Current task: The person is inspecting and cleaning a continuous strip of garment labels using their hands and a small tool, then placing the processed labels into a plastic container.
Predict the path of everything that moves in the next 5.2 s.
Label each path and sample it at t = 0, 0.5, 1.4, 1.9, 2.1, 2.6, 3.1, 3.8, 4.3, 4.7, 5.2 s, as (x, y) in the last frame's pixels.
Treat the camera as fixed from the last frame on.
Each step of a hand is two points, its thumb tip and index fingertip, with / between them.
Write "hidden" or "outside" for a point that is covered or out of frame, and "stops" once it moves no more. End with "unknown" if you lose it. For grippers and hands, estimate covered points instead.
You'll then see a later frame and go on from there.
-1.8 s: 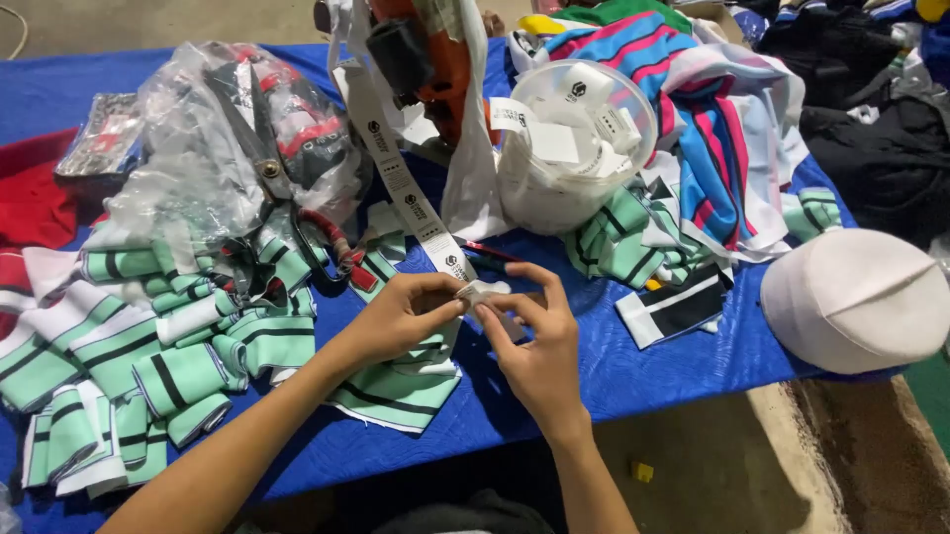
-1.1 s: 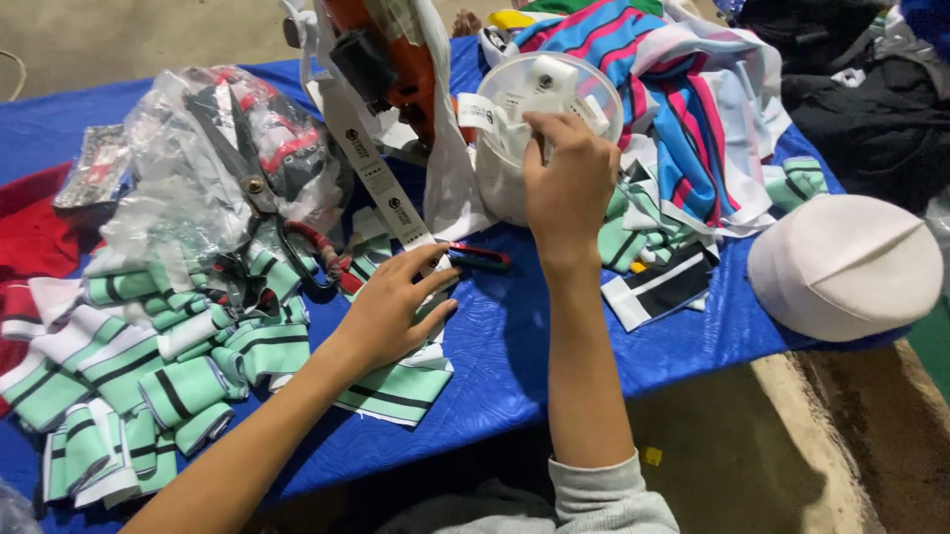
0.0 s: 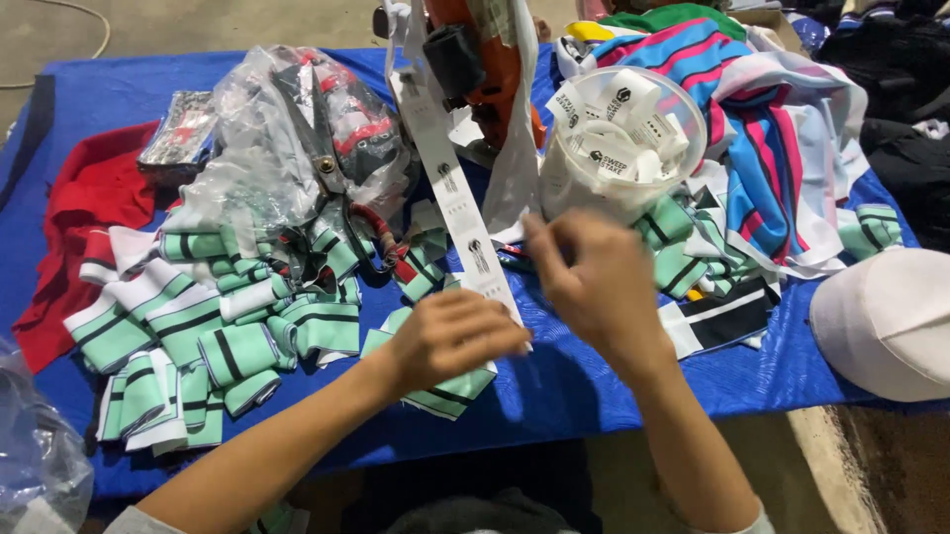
red and black thread snips: (514, 255) (514, 251) (515, 243) (522, 232) (514, 230) (506, 239) (500, 238) (495, 241) (498, 246) (500, 252) (498, 258)
left hand: (522, 345)/(529, 342) (439, 227)/(406, 189) (464, 257)/(470, 230) (462, 257)/(459, 209) (462, 258)/(458, 209) (463, 259)/(458, 205) (462, 254)/(455, 198) (464, 259)/(466, 220) (469, 265)/(476, 221) (472, 274)/(482, 229) (475, 271)/(480, 229)
right hand: (519, 229)/(540, 259) (476, 277)/(470, 265) (522, 253)/(521, 243) (503, 238)/(500, 216) (508, 234)/(500, 234) (512, 236)/(495, 233) (512, 241)/(495, 235) (495, 241)/(504, 264) (506, 248)/(491, 246) (502, 256)/(492, 264) (496, 259)/(525, 284)

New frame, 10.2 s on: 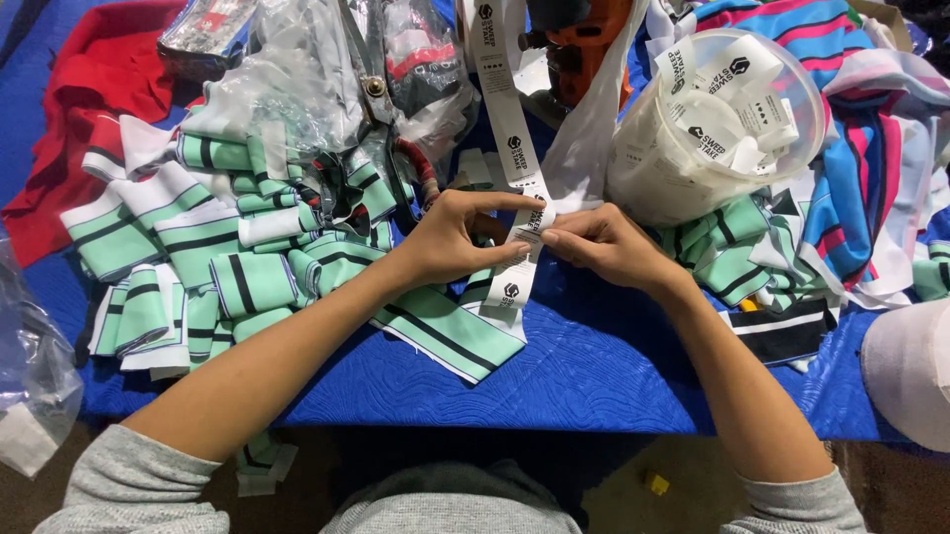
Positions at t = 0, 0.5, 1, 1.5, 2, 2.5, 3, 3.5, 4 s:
long white printed label strip: (521, 166) (520, 164) (519, 163) (519, 165) (506, 153) (500, 144) (501, 145) (501, 138) (504, 137)
red and black thread snips: (540, 234) (538, 234) (538, 234) (537, 236) (555, 210) (558, 217) (567, 224) stops
left hand: (523, 254)/(542, 200) (521, 254)/(541, 202) (522, 254)/(543, 202) (520, 254)/(541, 205) (512, 202)/(515, 154) (513, 205)/(515, 157) (514, 195)/(518, 160) (514, 199)/(517, 179) (519, 200)/(521, 191)
right hand: (539, 237)/(571, 269) (538, 237)/(567, 270) (537, 236)/(566, 268) (535, 239)/(570, 269) (564, 201)/(554, 221) (567, 206)/(566, 221) (522, 224)/(534, 208) (532, 211)/(534, 207) (529, 219)/(528, 213)

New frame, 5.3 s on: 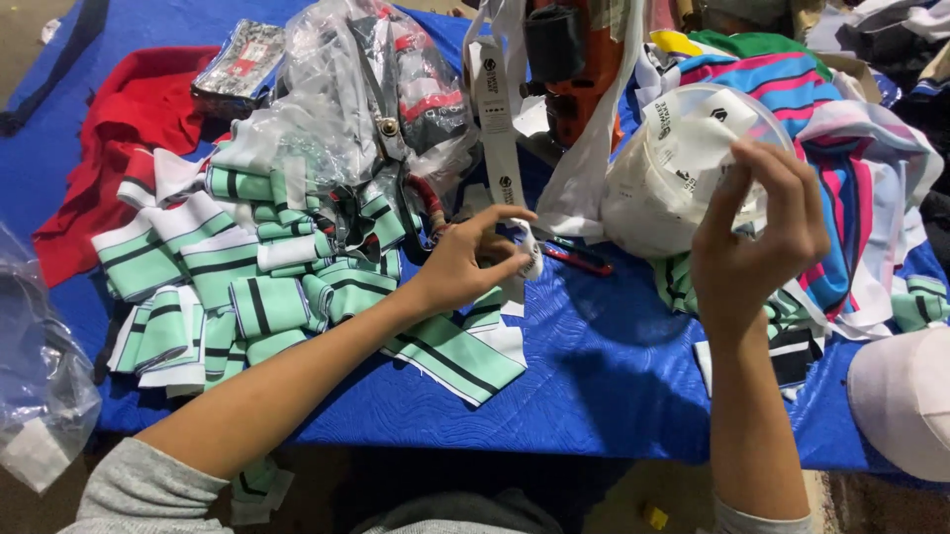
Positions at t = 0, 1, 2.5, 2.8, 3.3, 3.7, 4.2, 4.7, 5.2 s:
long white printed label strip: (505, 178) (503, 179) (516, 211) (519, 218) (521, 219) (510, 212) (508, 213) (527, 210) (537, 212)
red and black thread snips: (573, 254) (560, 244) (574, 266) (585, 254) (572, 291) (566, 284) (558, 241) (548, 251) (546, 256)
cut white label piece: (727, 175) (694, 171) stops
left hand: (528, 265)/(536, 221) (519, 242)/(527, 203) (524, 245)/(510, 185) (532, 290)/(535, 218) (523, 261)/(525, 226) (515, 258)/(525, 227) (506, 238)/(515, 229) (518, 257)/(536, 214) (516, 272)/(536, 228)
right hand: (741, 155)/(737, 145) (549, 260)/(554, 224) (539, 273)/(542, 291) (535, 262)/(540, 268) (518, 309)/(529, 311) (524, 297)/(519, 298) (574, 242)/(533, 248) (557, 255)/(566, 293) (545, 253)/(555, 298)

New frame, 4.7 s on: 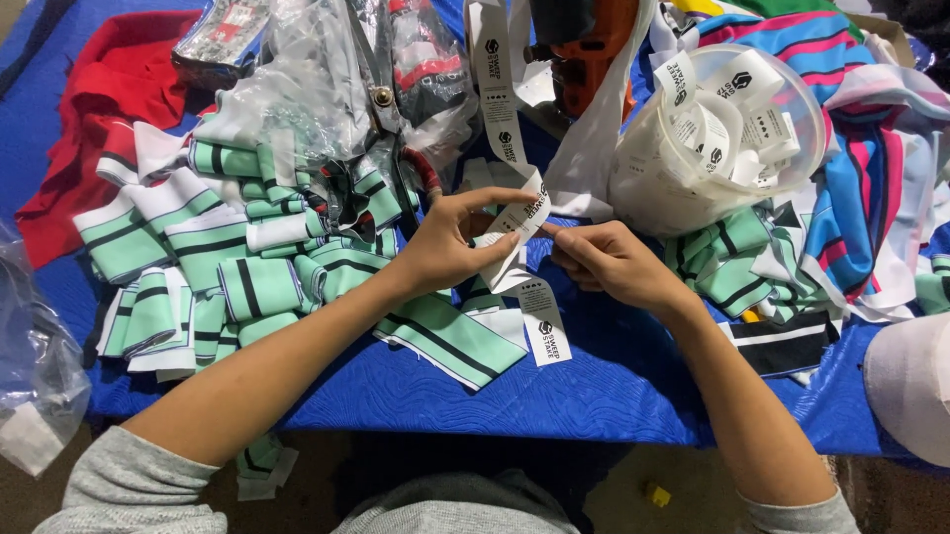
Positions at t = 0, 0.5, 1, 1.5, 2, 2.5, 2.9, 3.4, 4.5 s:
left hand: (518, 237)/(536, 190) (516, 252)/(536, 205) (519, 250)/(539, 195) (519, 247)/(540, 192) (520, 250)/(539, 194) stops
right hand: (559, 234)/(568, 275) (546, 232)/(556, 279) (548, 233)/(561, 277) (549, 234)/(563, 277) (546, 232)/(556, 277) (543, 234)/(558, 278) (546, 234)/(558, 278) (545, 234)/(556, 278) (536, 226)/(552, 276)

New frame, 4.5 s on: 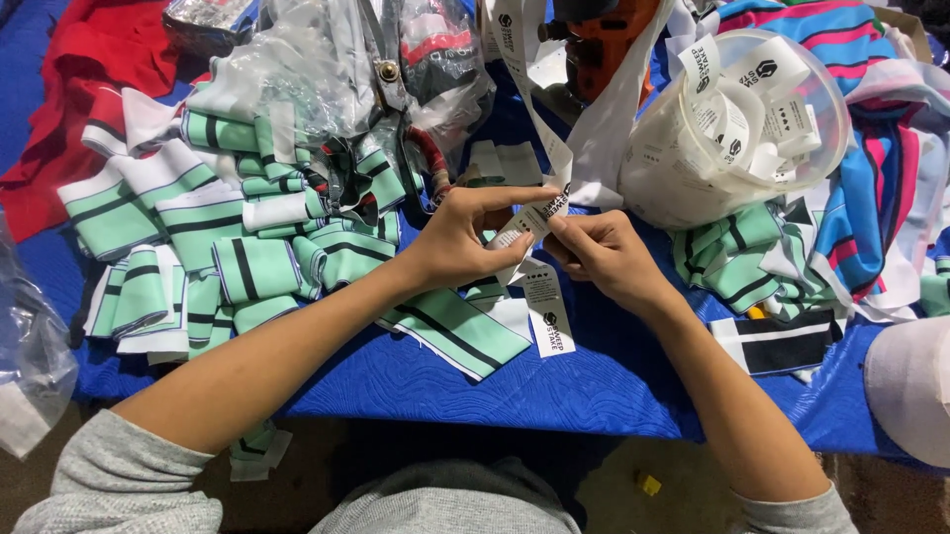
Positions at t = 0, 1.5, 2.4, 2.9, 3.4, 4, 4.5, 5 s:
long white printed label strip: (560, 169) (557, 167) (512, 133) (516, 113) stops
red and black thread snips: (549, 220) (549, 217) (554, 188) hidden hidden hidden hidden hidden
longer cut white label piece: hidden hidden (536, 265) (561, 243) (550, 229) (545, 192) (541, 182) (542, 192)
left hand: (530, 245)/(554, 192) (528, 247)/(552, 191) (531, 204)/(523, 128) (550, 259)/(563, 179) (543, 216)/(548, 205) (531, 199)/(527, 145) (542, 207)/(540, 150) (529, 207)/(522, 154)
right hand: (548, 214)/(562, 266) (546, 212)/(559, 264) (571, 194)/(560, 175) (564, 201)/(560, 206) (549, 218)/(586, 164) (539, 221)/(547, 209) (533, 220)/(538, 226) (553, 206)/(559, 194)

